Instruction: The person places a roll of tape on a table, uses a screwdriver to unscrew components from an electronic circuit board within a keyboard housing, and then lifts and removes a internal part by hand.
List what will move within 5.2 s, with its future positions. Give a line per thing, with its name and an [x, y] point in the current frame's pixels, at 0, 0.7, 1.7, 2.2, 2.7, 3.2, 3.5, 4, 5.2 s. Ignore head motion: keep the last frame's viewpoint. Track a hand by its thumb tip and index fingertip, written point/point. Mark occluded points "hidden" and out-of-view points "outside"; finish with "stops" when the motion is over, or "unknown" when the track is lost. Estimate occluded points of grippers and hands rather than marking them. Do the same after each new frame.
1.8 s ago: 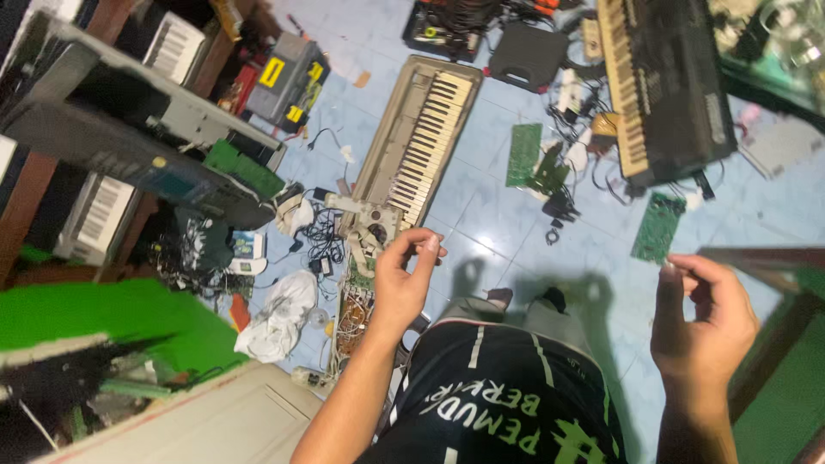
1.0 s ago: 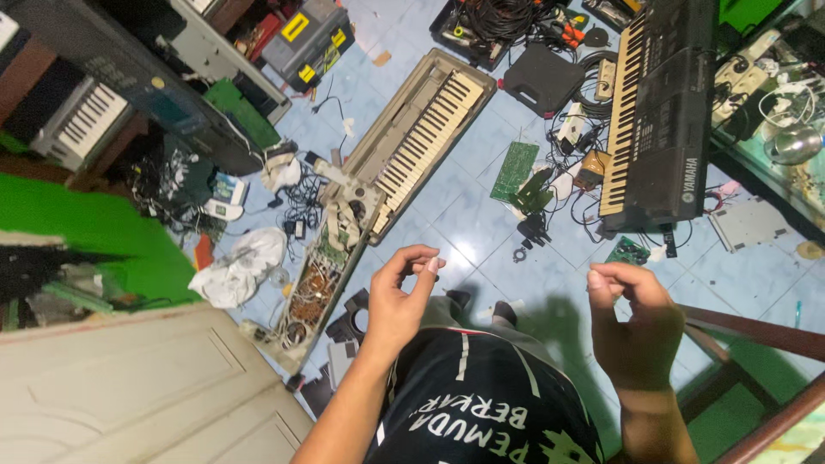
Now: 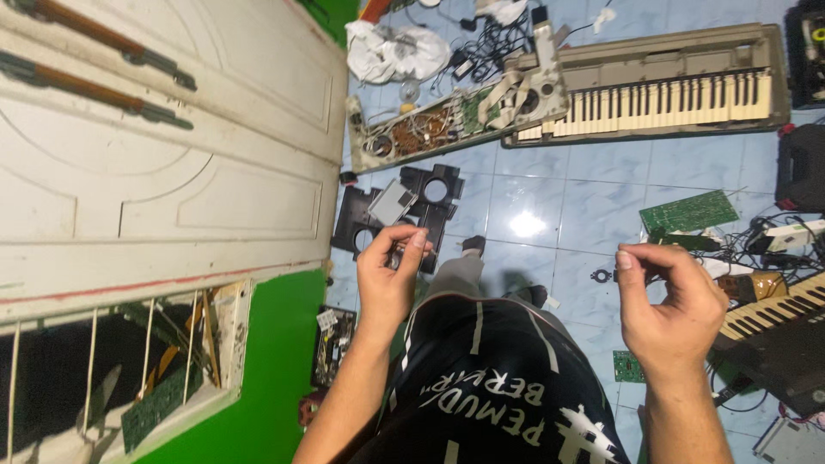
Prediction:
left hand: [422, 236]/[423, 232] [495, 234]/[494, 234] [626, 269]/[622, 264] [676, 278]/[714, 249] [780, 168]/[733, 194] outside outside outside outside
right hand: [623, 253]/[630, 254] [691, 310]/[696, 309] [803, 437]/[810, 426] outside outside outside outside outside outside

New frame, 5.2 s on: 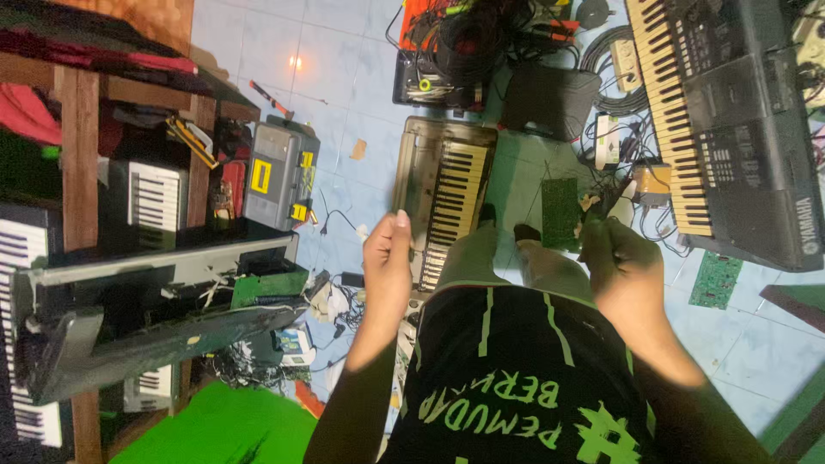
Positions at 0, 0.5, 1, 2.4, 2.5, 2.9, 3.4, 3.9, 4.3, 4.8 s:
left hand: [402, 215]/[406, 246] [442, 152]/[460, 138] [556, 180]/[562, 174] outside outside outside outside outside outside outside
right hand: [593, 229]/[587, 251] [622, 223]/[635, 199] [716, 326]/[719, 307] outside outside outside outside outside outside outside

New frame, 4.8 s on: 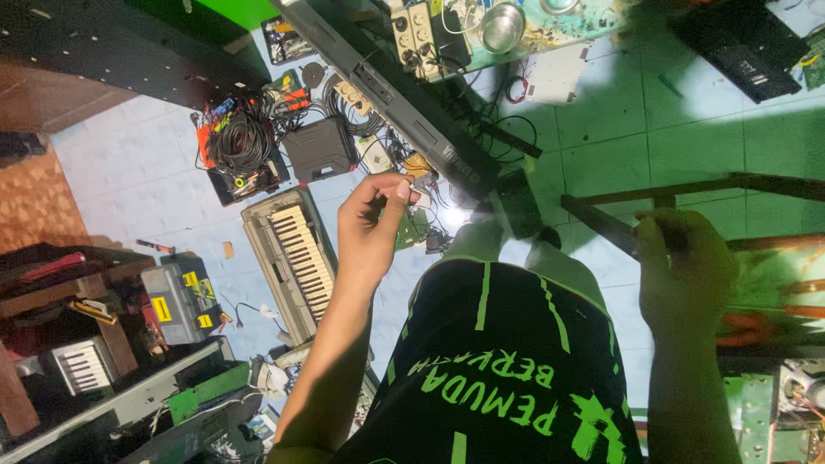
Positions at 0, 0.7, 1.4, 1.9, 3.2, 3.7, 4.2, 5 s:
left hand: [406, 189]/[410, 185] [342, 207]/[348, 210] [439, 148]/[443, 141] [514, 132]/[516, 123] [365, 422]/[368, 409] outside outside outside
right hand: [648, 226]/[648, 223] [579, 177]/[585, 185] [648, 205]/[652, 202] [715, 233]/[730, 227] [586, 309]/[586, 307] [481, 388]/[481, 382] outside outside

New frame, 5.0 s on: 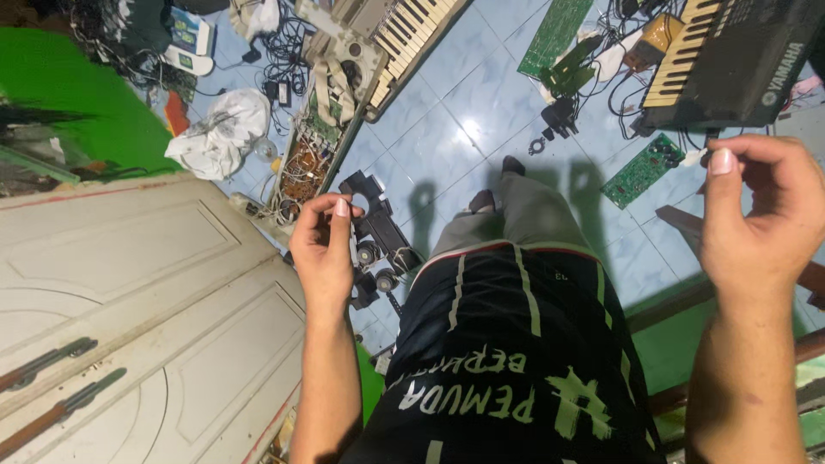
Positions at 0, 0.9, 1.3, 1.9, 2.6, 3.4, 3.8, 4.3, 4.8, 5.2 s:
roll of black tape: [289, 259] [289, 259] [289, 259] [289, 259] [289, 259] [289, 259] [289, 259] [289, 259] [291, 260] [260, 272]
left hand: [345, 206]/[347, 201] [357, 386]/[352, 380] [449, 424]/[438, 417] outside/[453, 459] [308, 442]/[310, 432] [254, 339]/[257, 332] [274, 286]/[279, 280] [294, 260]/[294, 268] [287, 268]/[295, 267] [264, 286]/[268, 280]
right hand: [721, 156]/[724, 156] [589, 116]/[592, 111] [546, 210]/[547, 202] [479, 308]/[481, 301] [290, 344]/[288, 339] [200, 287]/[196, 289] [242, 255]/[244, 255] [288, 252]/[275, 255] [289, 255]/[282, 261] [267, 278]/[249, 273]

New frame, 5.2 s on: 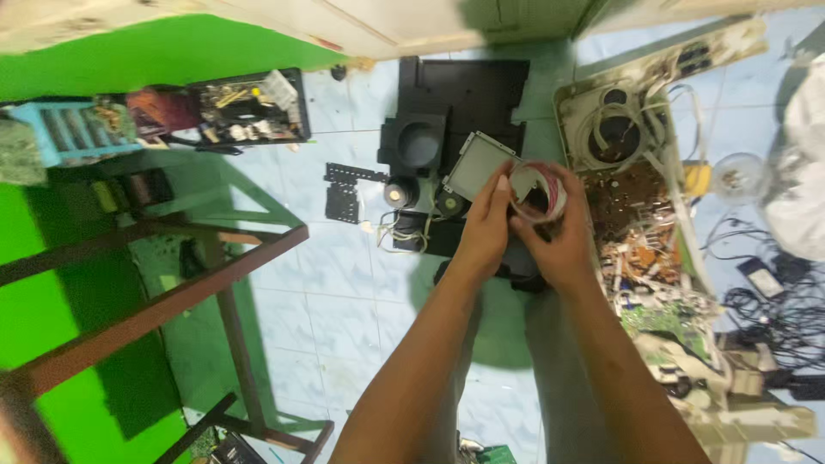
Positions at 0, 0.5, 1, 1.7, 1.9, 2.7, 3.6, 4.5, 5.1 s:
roll of black tape: [536, 193] outside hidden outside outside outside outside outside outside
left hand: [500, 177]/[511, 157] outside unknown

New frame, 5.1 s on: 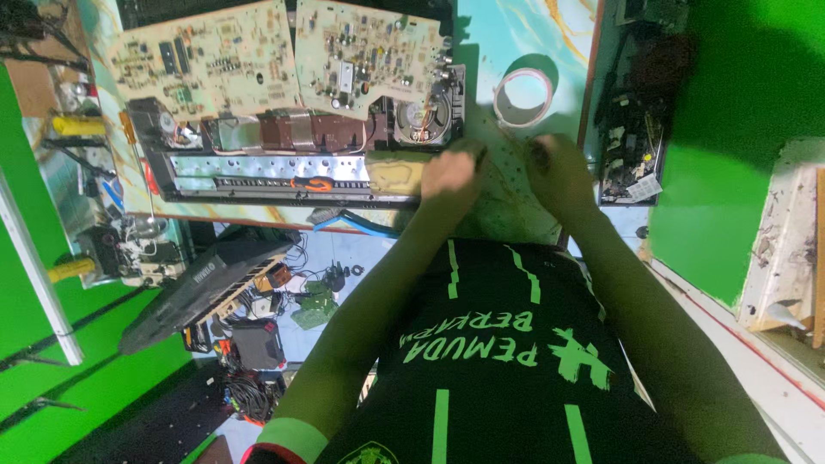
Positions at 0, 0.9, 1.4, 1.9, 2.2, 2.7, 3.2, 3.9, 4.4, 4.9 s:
left hand: [476, 174]/[466, 176] [504, 169]/[500, 170] [522, 141]/[509, 137] [483, 159]/[491, 134] [489, 179]/[496, 165] [502, 164]/[506, 153] [498, 159]/[498, 140] [494, 193]/[500, 184] [500, 187]/[499, 176] [506, 186]/[498, 171]
right hand: [530, 151]/[534, 145] [526, 129]/[531, 123] [529, 175]/[528, 167] [529, 154]/[530, 146] [532, 140]/[532, 133] [514, 186]/[519, 178] [529, 149]/[529, 143] [524, 203]/[529, 198] [534, 137]/[533, 130] [536, 175]/[536, 165]

